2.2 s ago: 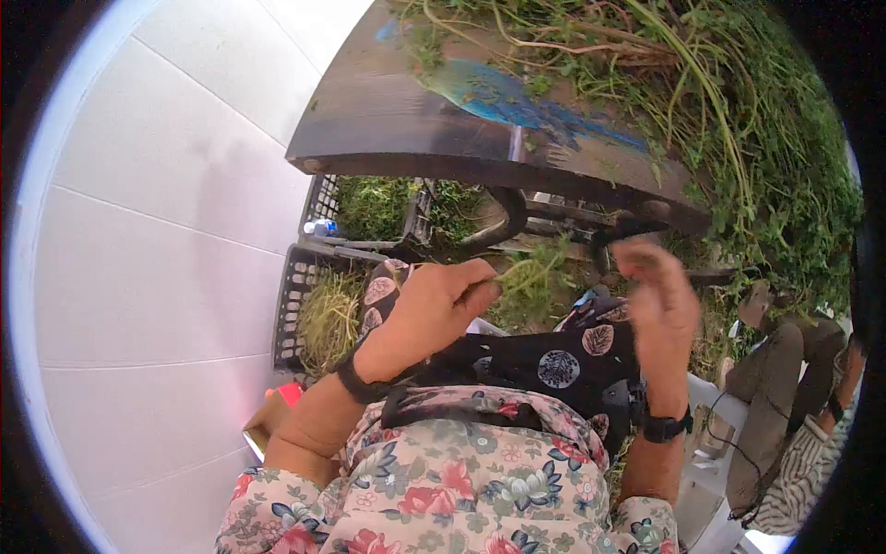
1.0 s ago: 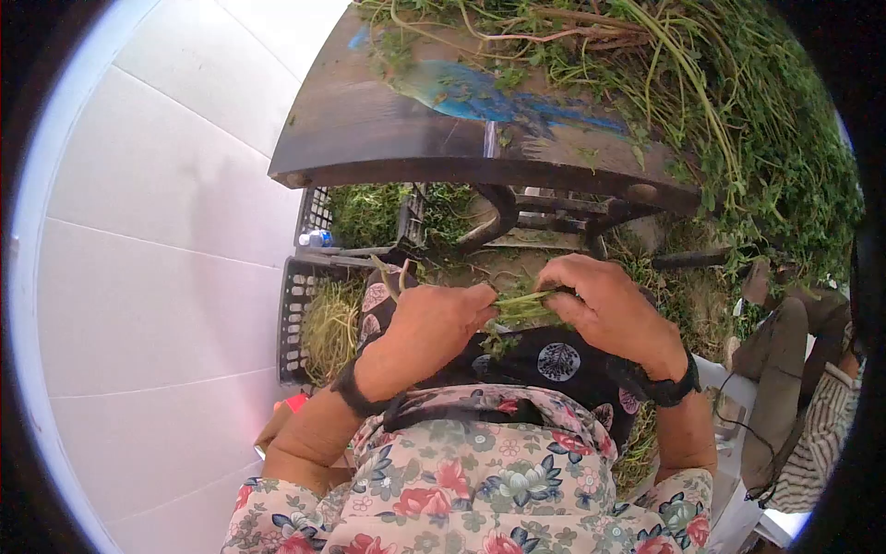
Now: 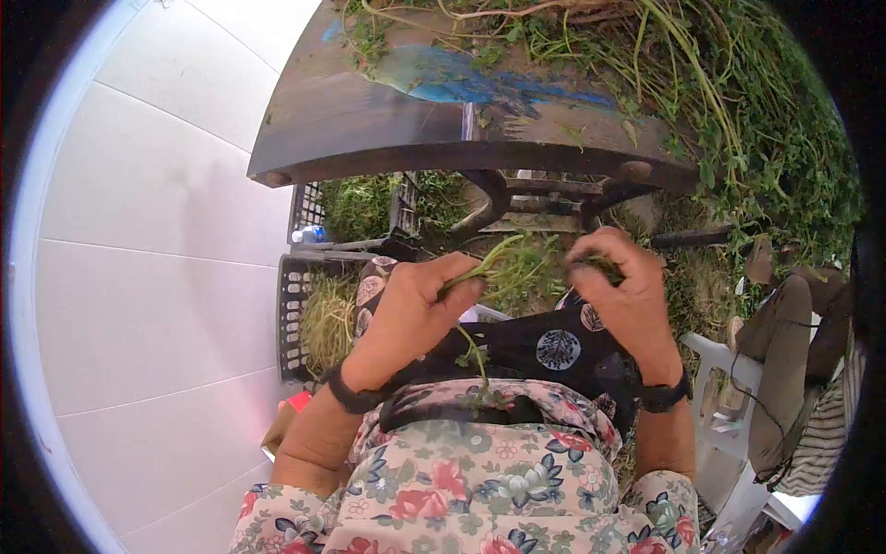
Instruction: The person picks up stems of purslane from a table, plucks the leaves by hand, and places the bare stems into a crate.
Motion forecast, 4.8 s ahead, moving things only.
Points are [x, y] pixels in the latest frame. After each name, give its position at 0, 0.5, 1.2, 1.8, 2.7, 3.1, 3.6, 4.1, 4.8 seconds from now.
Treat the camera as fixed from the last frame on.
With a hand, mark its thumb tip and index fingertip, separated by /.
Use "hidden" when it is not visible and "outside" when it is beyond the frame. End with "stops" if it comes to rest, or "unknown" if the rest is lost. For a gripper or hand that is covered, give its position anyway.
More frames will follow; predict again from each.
branched purslane sprig: [480, 270] [475, 268] [487, 265] [483, 259] [509, 263] [482, 252] [494, 262] [480, 264] [480, 272]
handful of purslane leaves: [595, 266] [573, 277] [534, 276] [548, 269] hidden hidden hidden [593, 257] [578, 288]
left hand: [477, 287]/[477, 274] [471, 283]/[466, 267] [487, 274]/[478, 261] [484, 272]/[476, 261] [505, 278]/[499, 262] [482, 268]/[474, 256] [493, 279]/[480, 273] [474, 277]/[475, 272] [478, 293]/[463, 286]
right hand: [579, 267]/[576, 250] [543, 283]/[548, 253] [524, 277]/[524, 255] [536, 262]/[531, 249] [531, 273]/[521, 260] [610, 236]/[605, 225] [524, 269]/[517, 240] [582, 229]/[582, 227] [530, 297]/[527, 281]

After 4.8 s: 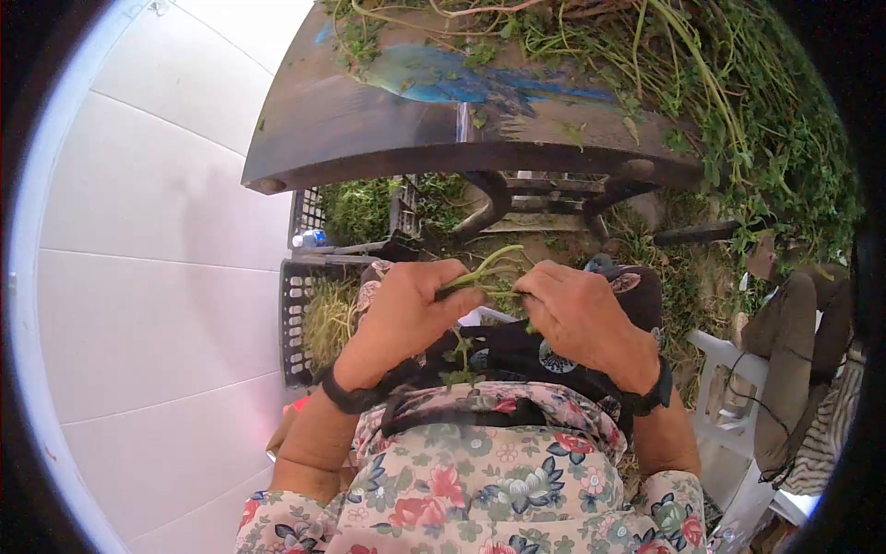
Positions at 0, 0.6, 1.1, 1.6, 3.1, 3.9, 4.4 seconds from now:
branched purslane sprig: [478, 277] [462, 246] [472, 255] [455, 235] [397, 248] [283, 301] hidden
handful of purslane leaves: [578, 292] [563, 322] [536, 308] [533, 360] [549, 307] [575, 302] [452, 290]
left hand: [476, 299]/[461, 291] [472, 252]/[458, 257] [478, 259]/[467, 262] [469, 243]/[455, 255] [381, 218]/[405, 232] [285, 299]/[277, 289] [473, 306]/[479, 252]
right hand: [530, 301]/[526, 285] [562, 267]/[550, 267] [536, 282]/[535, 278] [494, 323]/[494, 293] [535, 300]/[531, 288] [573, 247]/[571, 260] [461, 269]/[450, 247]

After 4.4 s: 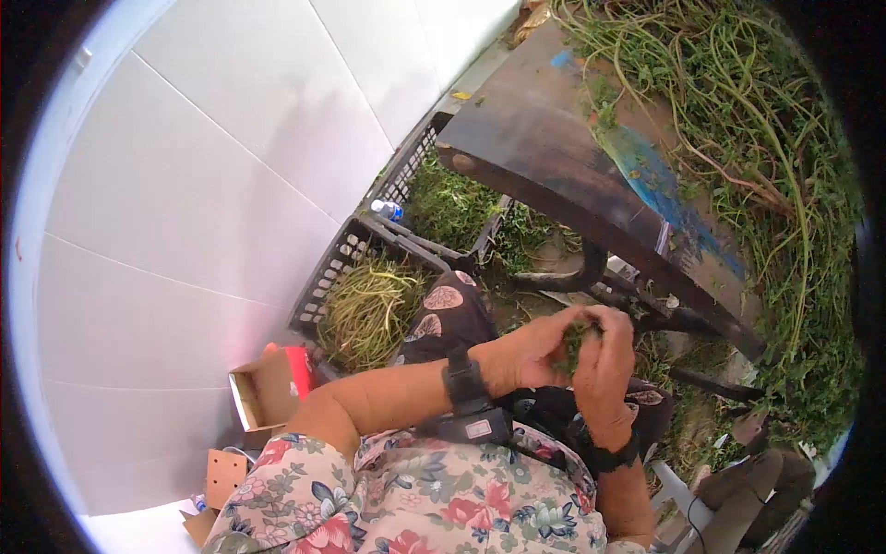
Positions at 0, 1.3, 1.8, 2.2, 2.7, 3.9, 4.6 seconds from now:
long thick purslane stem: [799, 208] [805, 207] [785, 154] hidden [758, 235] [709, 243] [700, 260]
left hand: [590, 369]/[602, 326] [606, 273]/[612, 295] [674, 228]/[676, 239] [675, 204]/[672, 202] [686, 277]/[677, 280] [619, 339]/[617, 344] [606, 336]/[597, 351]
right hand: [590, 334]/[592, 313] [815, 285]/[820, 265] [810, 177]/[813, 176] unknown

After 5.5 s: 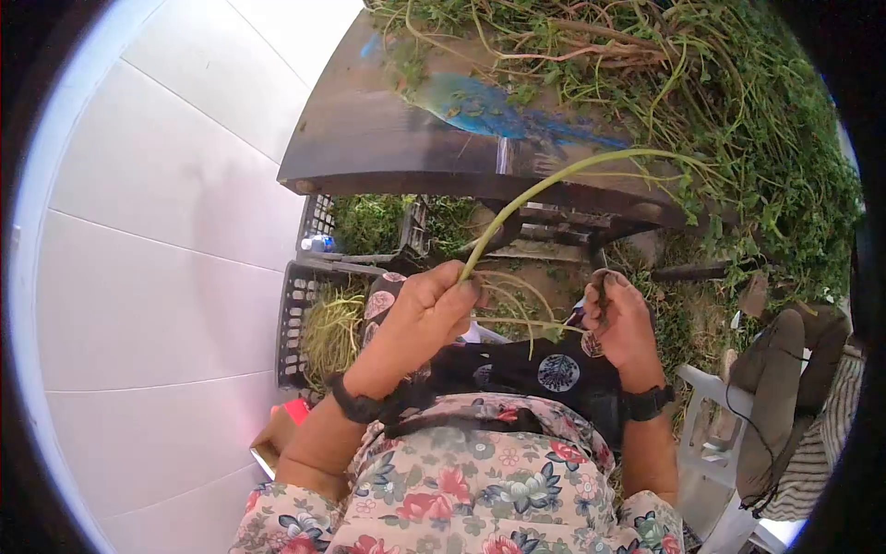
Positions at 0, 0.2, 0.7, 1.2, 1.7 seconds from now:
long thick purslane stem: [561, 173] [547, 183] [510, 193] [523, 180] [516, 145]
left hand: [474, 286]/[477, 305] [482, 287]/[488, 302] [465, 288]/[484, 307] [474, 283]/[497, 291] [458, 250]/[478, 262]
right hand: [609, 280]/[600, 280] [618, 277]/[606, 278] [541, 316]/[534, 318] [494, 312]/[494, 291] [479, 315]/[493, 237]

